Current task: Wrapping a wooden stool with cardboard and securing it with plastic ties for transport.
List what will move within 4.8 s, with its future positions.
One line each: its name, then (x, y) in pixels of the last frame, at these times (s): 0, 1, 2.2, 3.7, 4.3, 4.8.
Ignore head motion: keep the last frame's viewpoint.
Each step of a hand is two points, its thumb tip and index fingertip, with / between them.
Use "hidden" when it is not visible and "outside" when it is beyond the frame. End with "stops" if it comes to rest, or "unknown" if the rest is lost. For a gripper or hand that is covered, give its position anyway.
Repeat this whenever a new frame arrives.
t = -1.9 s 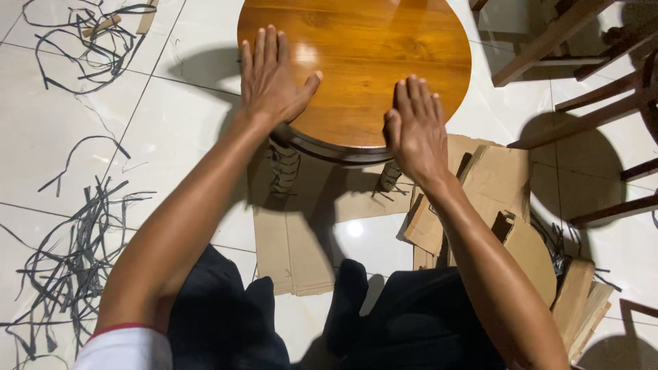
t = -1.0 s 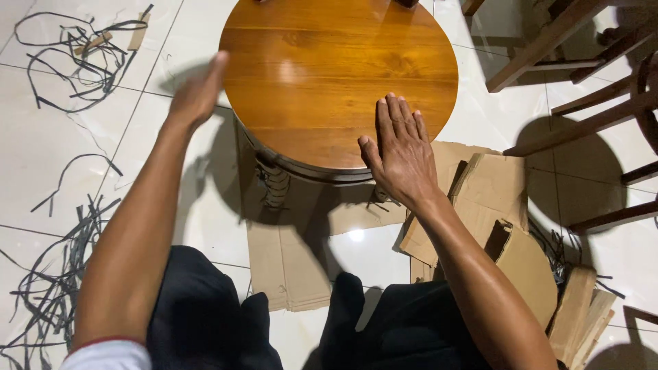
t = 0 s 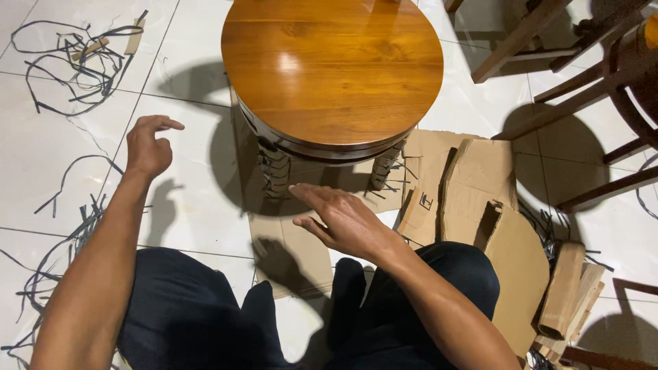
left hand: (160, 144)/(182, 128) (287, 210)/(291, 195) (176, 226)/(186, 204) (158, 304)/(147, 300) (226, 179)/(230, 173) (319, 228)/(313, 220)
right hand: (300, 219)/(297, 191) (383, 245)/(381, 213) (266, 204)/(276, 201) (217, 237)/(218, 227) (268, 208)/(265, 198) (339, 212)/(336, 205)

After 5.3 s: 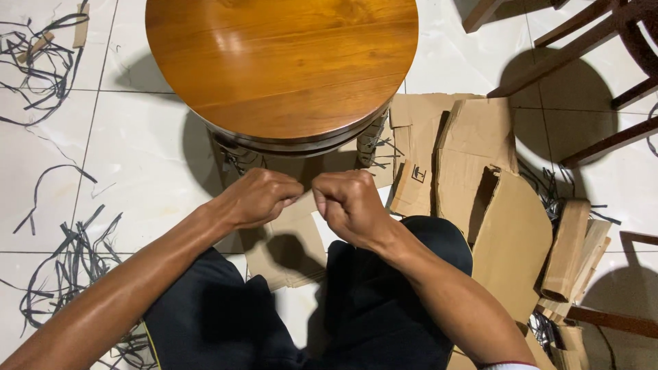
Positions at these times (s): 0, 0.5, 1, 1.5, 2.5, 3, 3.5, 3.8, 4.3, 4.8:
cardboard sheet with a rounded edge: (510, 247) (510, 247) (510, 247) (509, 260) (504, 254) (534, 233) (533, 194) (571, 151) (479, 35) (310, 84)
left hand: (286, 198)/(281, 205) (274, 196)/(262, 202) (273, 197)/(264, 205) (284, 188)/(283, 200) (296, 187)/(293, 196) (296, 188)/(295, 197) (298, 188)/(296, 195) (373, 212)/(391, 194) (399, 175)/(419, 153) (202, 78)/(190, 62)
right hand: (328, 188)/(329, 219) (315, 213)/(323, 241) (406, 231)/(395, 243) (451, 269)/(474, 256) (457, 291)/(478, 269) (499, 305)/(521, 280) (500, 297)/(528, 268) (540, 238)/(576, 217) (492, 74)/(550, 9) (390, 69)/(410, 42)

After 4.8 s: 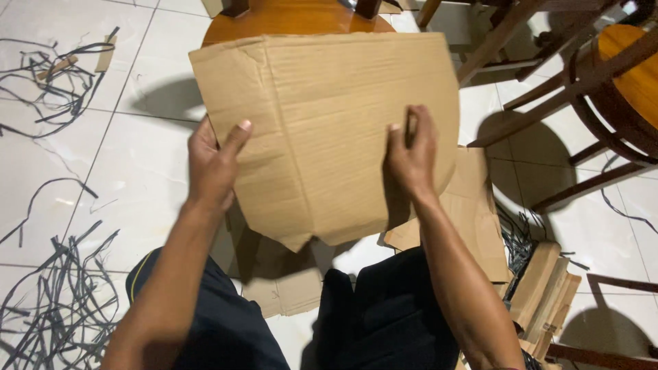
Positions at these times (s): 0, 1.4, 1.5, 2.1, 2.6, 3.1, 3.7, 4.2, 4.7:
cardboard sheet with a rounded edge: (329, 134) (306, 112) (305, 110) (301, 96) (304, 93) (302, 93) (301, 95) stops
left hand: (245, 124)/(236, 112) (247, 146)/(202, 105) (245, 143)/(202, 102) (233, 117)/(193, 75) (221, 106)/(189, 63) (212, 97)/(176, 59) (205, 92)/(177, 62) (214, 103)/(182, 63) (235, 118)/(212, 83)
right hand: (390, 128)/(406, 109) (406, 130)/(425, 109) (405, 130)/(424, 108) (390, 125)/(413, 102) (398, 105)/(419, 84) (416, 91)/(403, 94) (417, 98)/(411, 103) (416, 102)/(437, 81) (378, 116)/(389, 91)

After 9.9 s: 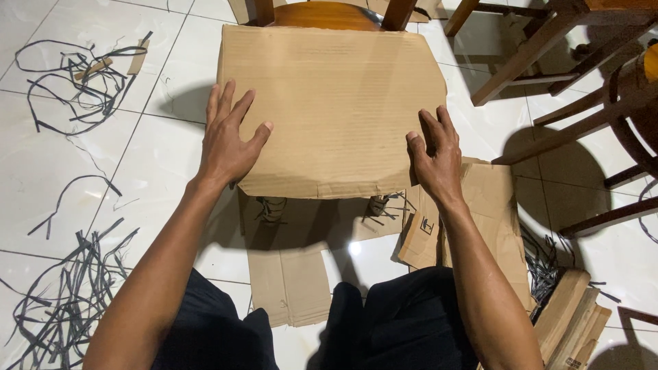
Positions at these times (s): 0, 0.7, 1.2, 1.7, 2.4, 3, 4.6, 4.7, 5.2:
cardboard sheet with a rounded edge: (331, 111) (330, 111) (331, 111) (330, 111) (329, 111) (329, 113) (278, 130) stops
left hand: (269, 128)/(252, 95) (268, 128)/(251, 94) (268, 128)/(251, 95) (268, 128)/(251, 96) (267, 128)/(250, 96) (264, 126)/(247, 91) (412, 312)/(427, 279) (423, 330)/(434, 293) (397, 330)/(404, 284)
right hand: (410, 135)/(421, 113) (411, 135)/(421, 113) (409, 136)/(421, 114) (409, 136)/(420, 114) (410, 136)/(421, 113) (409, 137)/(420, 114) (428, 293)/(436, 268) (433, 309)/(439, 284) (415, 282)/(422, 259)

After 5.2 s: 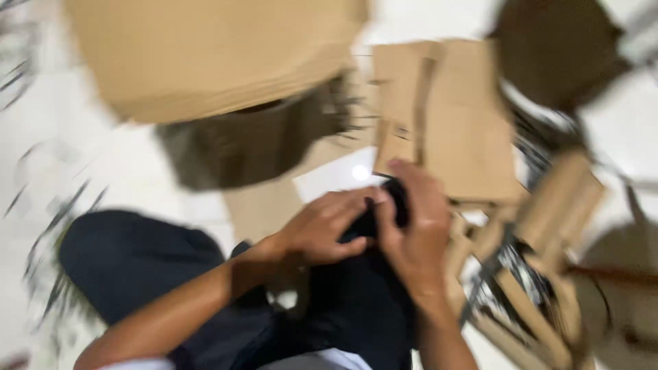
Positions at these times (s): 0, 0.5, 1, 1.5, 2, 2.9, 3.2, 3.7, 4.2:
thin black plastic tie: hidden hidden hidden hidden (62, 268) (87, 159) (105, 110) outside (137, 54)
left hand: (367, 247)/(374, 199) (202, 222)/(195, 213) (136, 252)/(116, 252) (133, 257)/(118, 261) (56, 253)/(43, 255) (62, 172)/(61, 163) (24, 114)/(17, 109) (62, 25)/(63, 28) (24, 33)/(22, 9)
right hand: (374, 197)/(383, 170) (114, 216)/(103, 188) (97, 218)/(93, 201) (114, 212)/(108, 203) (109, 206)/(99, 196) (112, 157)/(114, 172) (150, 112)/(153, 134) (263, 24)/(255, 49) (204, 64)/(205, 79)

